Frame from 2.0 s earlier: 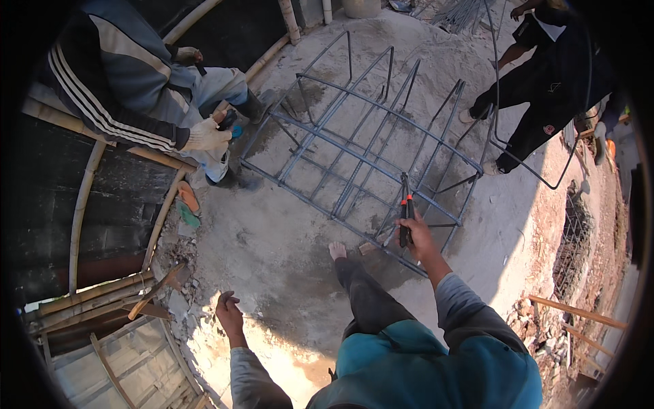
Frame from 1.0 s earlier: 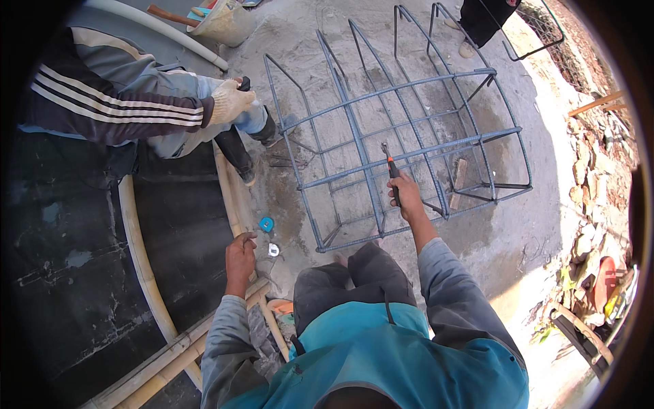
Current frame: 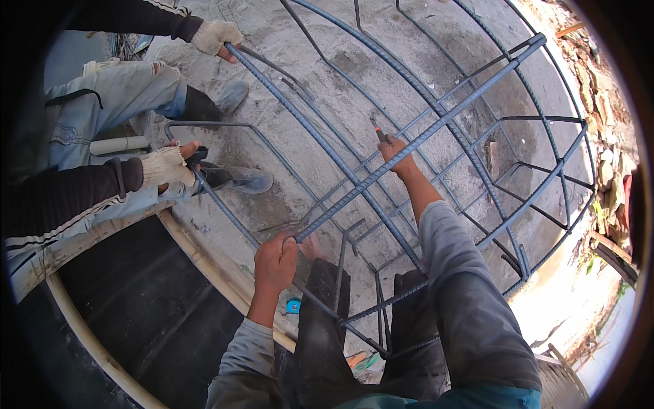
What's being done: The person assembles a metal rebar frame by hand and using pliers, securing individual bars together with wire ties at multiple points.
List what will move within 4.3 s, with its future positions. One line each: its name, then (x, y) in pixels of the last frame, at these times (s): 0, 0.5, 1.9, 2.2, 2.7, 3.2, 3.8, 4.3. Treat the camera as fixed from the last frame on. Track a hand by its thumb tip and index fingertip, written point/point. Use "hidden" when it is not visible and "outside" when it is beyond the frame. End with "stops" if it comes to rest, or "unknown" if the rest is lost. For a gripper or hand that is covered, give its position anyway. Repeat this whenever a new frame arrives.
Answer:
pliers with black and orange handles: (380, 133) (367, 150) (474, 292) (474, 271) (405, 167) (361, 137) (395, 126) (384, 135)
short folded tie wire: hidden hidden hidden hidden hidden (358, 32) (365, 32) (373, 29)
left hand: (291, 240)/(293, 238) (289, 257)/(292, 258) (286, 262)/(291, 246) (304, 290)/(307, 277) (336, 98)/(331, 93) (366, 39)/(352, 47) (367, 40)/(358, 50) (378, 35)/(365, 39)
right hand: (381, 144)/(383, 144) (366, 161)/(370, 162) (477, 331)/(481, 290) (475, 310)/(479, 275) (401, 184)/(412, 182) (383, 150)/(383, 131) (401, 145)/(401, 130) (389, 150)/(399, 147)

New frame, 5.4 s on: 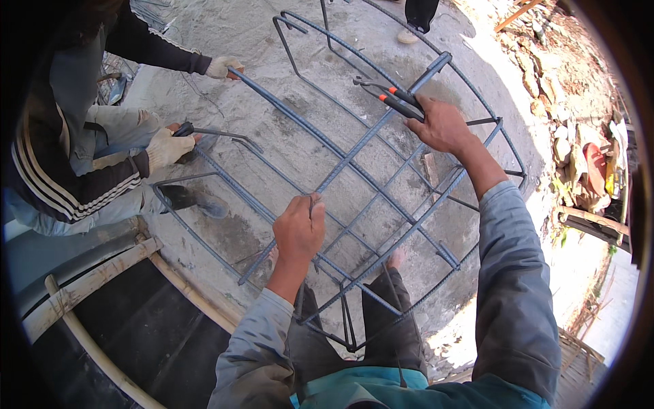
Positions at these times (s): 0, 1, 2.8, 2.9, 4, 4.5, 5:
pliers with black and orange handles: (389, 95) (462, 241) (425, 277) stops
short folded tie wire: (313, 200) hidden (392, 338) (391, 338) (350, 268) (351, 273) (357, 275)
left hand: (321, 204)/(315, 197) (325, 353)/(329, 351) (377, 332)/(379, 328) (377, 330)/(378, 325) (345, 277)/(344, 267) (344, 282)/(342, 272) (355, 281)/(353, 277)
right hand: (416, 124)/(424, 106) (447, 264)/(463, 257) (403, 341)/(399, 335) (403, 342)/(399, 336) (369, 258)/(362, 263) (367, 265)/(362, 267) (374, 258)/(373, 257)

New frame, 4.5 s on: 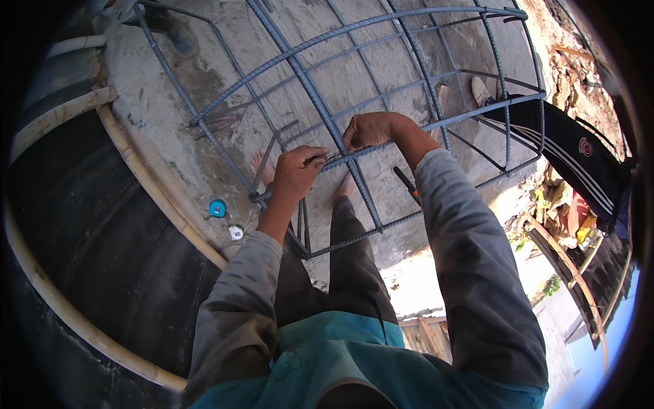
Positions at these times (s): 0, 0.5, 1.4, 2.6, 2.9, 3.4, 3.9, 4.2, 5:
short folded tie wire: (333, 155) (342, 158) (334, 159) (344, 167) (349, 157) (351, 159) (349, 159) (354, 155) (345, 156)
left hand: (322, 162)/(324, 149) (338, 164)/(338, 157) (334, 164)/(333, 154) (338, 166)/(344, 151) (343, 163)/(347, 152) (340, 163)/(347, 155) (345, 155)/(344, 149) (352, 148)/(350, 143) (256, 200)/(252, 186)
right hand: (355, 152)/(347, 154) (369, 145)/(367, 145) (327, 178)/(327, 171) (333, 177)/(340, 182) (350, 157)/(347, 173) (351, 168)/(362, 166) (349, 169)/(352, 170) (343, 159)/(354, 168) (344, 159)/(359, 153)

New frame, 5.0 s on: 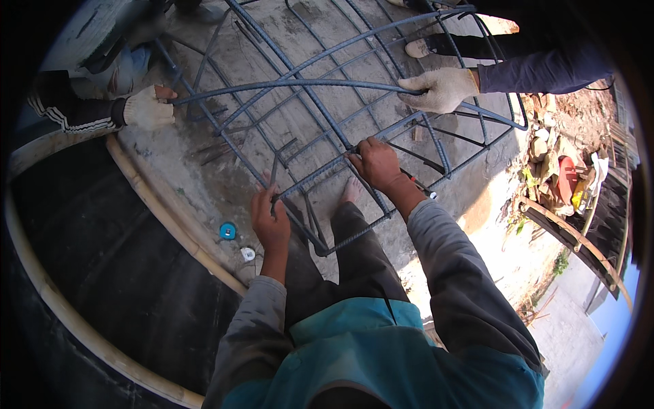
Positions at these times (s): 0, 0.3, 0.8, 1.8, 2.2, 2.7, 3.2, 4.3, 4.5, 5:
pliers with black and orange handles: (421, 187) (421, 187) (409, 185) (382, 188) (379, 183) (379, 185) (386, 176) (390, 177) (375, 189) (387, 179)
left hand: (276, 202)/(272, 189) (270, 224)/(266, 210) (334, 222)/(333, 208) (366, 193)/(374, 206) (363, 185)/(371, 194) (374, 176)/(386, 174) (394, 173)/(397, 175) (391, 163)/(394, 165) (383, 184)/(382, 189) (395, 171)/(399, 172)
right hand: (349, 158)/(361, 151) (361, 154)/(359, 162) (412, 198)/(416, 193) (396, 188)/(397, 194) (392, 183)/(395, 194) (387, 192)/(391, 177) (425, 210)/(416, 185) (420, 204)/(426, 183) (392, 236)/(388, 230) (410, 217)/(419, 183)

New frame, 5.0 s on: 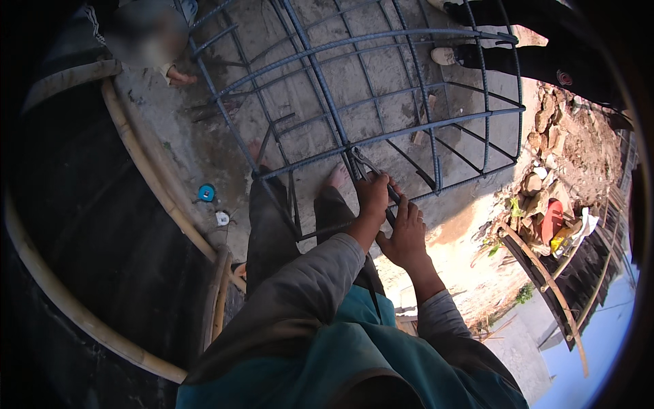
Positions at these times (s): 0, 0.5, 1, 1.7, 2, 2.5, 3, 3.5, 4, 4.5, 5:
pliers with black and orange handles: (376, 181) (366, 188) (373, 194) (373, 190) (378, 187) (368, 185) (374, 190) (377, 198) (441, 199) (423, 173) (415, 183)
left hand: (387, 174)/(390, 176) (377, 186)/(381, 185) (379, 177)/(383, 181) (368, 182)/(374, 180) (373, 171)/(374, 168) (377, 171)/(379, 175) (375, 169)/(373, 169) (380, 197)/(376, 196) (362, 210)/(363, 189) (276, 247)/(270, 240) (273, 256)/(274, 252)
right hand: (389, 224)/(407, 195) (377, 222)/(365, 229) (398, 211)/(376, 224) (390, 210)/(391, 204) (384, 219)/(404, 196) (378, 225)/(381, 211) (384, 210)/(391, 196) (358, 231)/(360, 221) (430, 207)/(423, 207) (419, 191)/(421, 187) (398, 219)/(404, 210)

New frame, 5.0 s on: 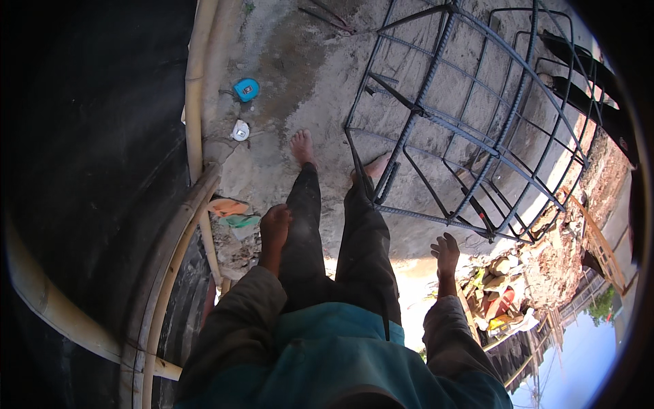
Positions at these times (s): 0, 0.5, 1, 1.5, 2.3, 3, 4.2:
long thin tie wire: hidden hidden hidden hidden hidden outside (436, 31)
left hand: (285, 209)/(285, 204) (275, 211)/(274, 205) (298, 226)/(295, 217) (402, 219)/(397, 203) (501, 55)/(504, 51) outside (423, 26)/(425, 31)
right hand: (439, 238)/(443, 232) (371, 247)/(371, 239) (418, 279)/(419, 269) (419, 290)/(419, 284) (492, 136)/(501, 131) (476, 146)/(475, 145) (500, 156)/(503, 146)

